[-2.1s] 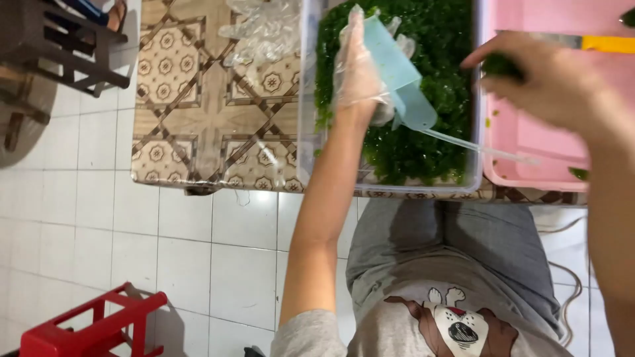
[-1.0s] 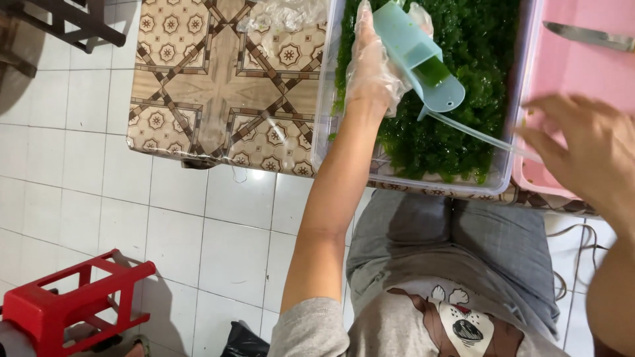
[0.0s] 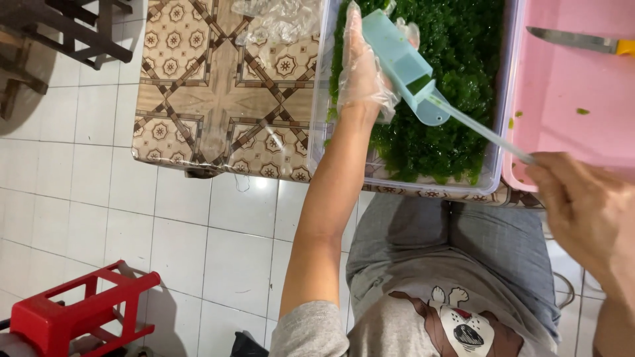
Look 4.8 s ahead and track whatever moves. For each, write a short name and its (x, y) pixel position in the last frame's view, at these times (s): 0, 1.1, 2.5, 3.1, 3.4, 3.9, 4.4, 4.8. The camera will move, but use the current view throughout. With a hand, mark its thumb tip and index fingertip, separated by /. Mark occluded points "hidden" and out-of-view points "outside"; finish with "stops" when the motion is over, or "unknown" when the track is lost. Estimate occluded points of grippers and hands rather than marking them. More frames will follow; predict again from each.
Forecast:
light blue plastic press tube: (404, 67) (436, 84) (434, 76) (439, 87) (432, 83) (426, 70) (391, 77) (415, 84)
pale blue plastic plunger: (484, 131) (465, 131) hidden hidden hidden (445, 93) (463, 136) (489, 83)
left hand: (349, 17)/(355, 14) (397, 22)/(418, 26) (399, 24)/(421, 31) (399, 28)/(417, 35) (396, 34)/(415, 37) (428, 29)/(432, 32) (418, 50)/(412, 17) (433, 103)/(436, 57)
right hand: (536, 171)/(528, 168) (468, 121)/(465, 132) (440, 99)/(451, 100) (460, 110)/(456, 97) (444, 102)/(457, 101) (440, 99)/(454, 83) (515, 170)/(496, 148) (528, 110)/(521, 89)

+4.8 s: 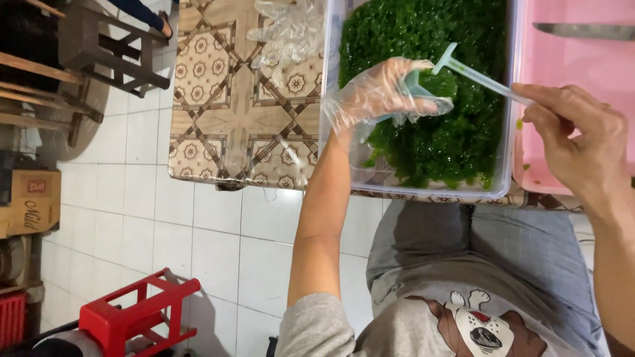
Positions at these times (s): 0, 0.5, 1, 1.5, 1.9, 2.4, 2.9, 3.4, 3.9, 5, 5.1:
light blue plastic press tube: (415, 91) (411, 97) (407, 97) (414, 95) (415, 97) (416, 100) (424, 107) (422, 102) (392, 90) (418, 80) (418, 81)
pale blue plastic plunger: (491, 83) (472, 90) (462, 94) (485, 102) (472, 96) (478, 109) (482, 115) (505, 123) (469, 155) (488, 185) (488, 185)
left hand: (433, 109)/(434, 63) (431, 117)/(425, 70) (429, 118)/(406, 108) (436, 120)/(438, 100) (435, 117)/(439, 85) (439, 124)/(438, 105) (441, 126)/(445, 109) (439, 118)/(444, 96) (409, 24)/(408, 15) (384, 6)/(404, 14) (384, 6)/(404, 14)
right hand: (531, 108)/(520, 87) (512, 104)/(502, 88) (500, 100)/(496, 101) (532, 113)/(524, 107) (515, 104)/(503, 98) (528, 117)/(515, 111) (557, 114)/(525, 117) (570, 128)/(543, 128) (536, 152)/(491, 143) unknown

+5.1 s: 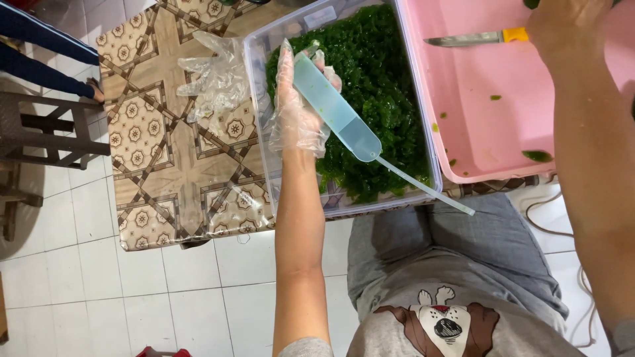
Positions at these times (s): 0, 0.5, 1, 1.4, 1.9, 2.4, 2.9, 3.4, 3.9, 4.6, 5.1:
yellow-handled knife: (501, 36) (501, 36) (503, 62) (511, 47) (502, 47) (494, 44) (490, 41) (519, 53) (486, 67) stops
green jelly piece: hidden (501, 10) (483, 31) (483, 31) (483, 31) (483, 31) (483, 31) (483, 31) (467, 31) (431, 64) (465, 41)
right hand: (562, 22)/(550, 16) (508, 21)/(520, 11) (516, 76)/(529, 57) (517, 61)/(534, 54) (517, 69)/(516, 53) (502, 67)/(506, 36) (504, 74)/(498, 43) (539, 68)/(537, 37) (468, 45)/(465, 29) (422, 59)/(421, 48) (465, 25)/(464, 24)

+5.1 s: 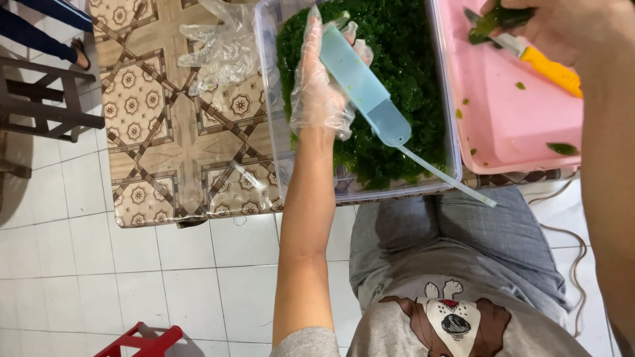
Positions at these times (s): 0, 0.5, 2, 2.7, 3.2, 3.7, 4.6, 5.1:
light blue plastic press tube: (363, 86) (377, 77) (340, 74) (342, 79) (366, 86) (372, 87) (376, 89) (372, 84)
pale blue plastic plunger: (442, 175) (442, 175) (418, 159) (398, 118) (399, 121) (417, 131) hidden hidden
green jelly piece: (504, 18) (492, 17) (343, 82) hidden hidden hidden hidden hidden
left hand: (316, 25)/(334, 24) (308, 33)/(330, 34) (266, 45)/(303, 43) (265, 41)/(307, 30) (312, 34)/(337, 37) (321, 34)/(343, 35) (323, 33)/(348, 31) (326, 40)/(345, 40)
right hand: (501, 2)/(500, 1) outside/(478, 1) (446, 173)/(457, 163) (445, 138)/(435, 135) (397, 113)/(398, 101) (392, 103)/(394, 98) (404, 89)/(387, 95) (379, 109)/(385, 101)

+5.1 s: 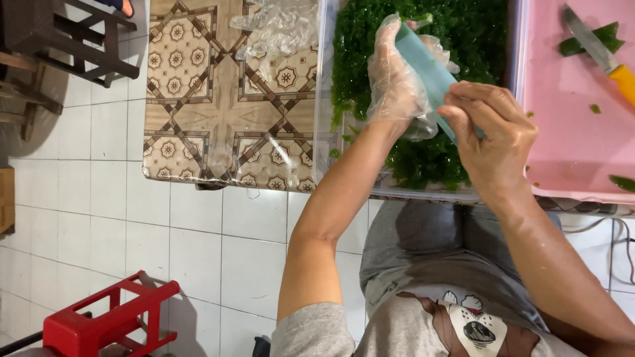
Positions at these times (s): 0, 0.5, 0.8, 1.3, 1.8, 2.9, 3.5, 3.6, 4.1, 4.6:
light blue plastic press tube: (432, 79) (434, 85) (434, 79) (430, 80) (416, 77) (422, 83) (423, 85) (423, 83) (427, 87) (426, 88)
pale blue plastic plunger: hidden hidden hidden hidden (441, 101) (484, 83) (477, 90) (479, 93) (479, 87) (496, 91)
left hand: (394, 25)/(413, 28) (388, 16)/(408, 26) (393, 16)/(415, 28) (387, 29)/(407, 37) (399, 27)/(414, 11) (447, 111)/(452, 86) (448, 112)/(442, 93) (450, 110)/(453, 84) (455, 111)/(445, 99) (451, 115)/(454, 88)
right hand: (441, 106)/(448, 100) (465, 85)/(460, 77) (457, 109)/(467, 74) (454, 75)/(460, 86) (446, 117)/(453, 103) (533, 96)/(520, 83) (527, 95)/(516, 83) (532, 100)/(520, 88) (533, 92)/(518, 77) (553, 101)/(540, 87)

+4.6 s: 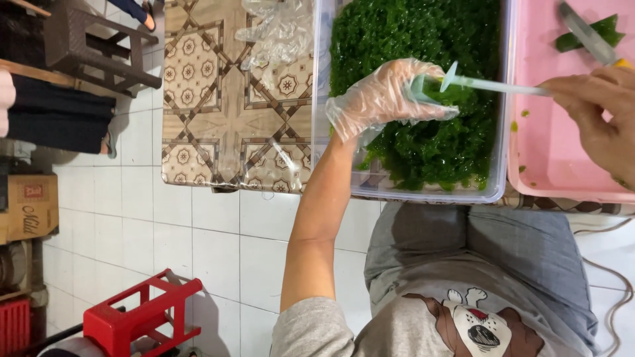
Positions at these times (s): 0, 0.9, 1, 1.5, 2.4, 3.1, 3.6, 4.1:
light blue plastic press tube: (421, 89) (424, 96) (427, 93) (426, 93) (391, 61) (407, 69) (406, 72) (421, 71)
pale blue plastic plunger: (500, 87) (503, 102) (508, 95) (494, 90) (465, 142) (504, 136) stops
yellow-handled knife: (615, 61) (615, 61) (615, 61) (615, 61) (615, 61) outside outside outside
green jelly strip: (587, 35) (587, 35) (587, 35) (587, 35) (587, 35) (587, 35) (531, 49) (559, 41)
left hand: (446, 115)/(449, 88) (442, 116)/(447, 86) (444, 115)/(449, 85) (448, 114)/(441, 104) outside outside/(392, 1) (361, 7)/(387, 5) (361, 13)/(395, 20)
right hand: (555, 95)/(542, 82) (572, 100)/(549, 100) (572, 97)/(552, 90) (559, 95)/(537, 89) (551, 134)/(514, 129) outside (527, 39)/(530, 31) (544, 45)/(541, 33)

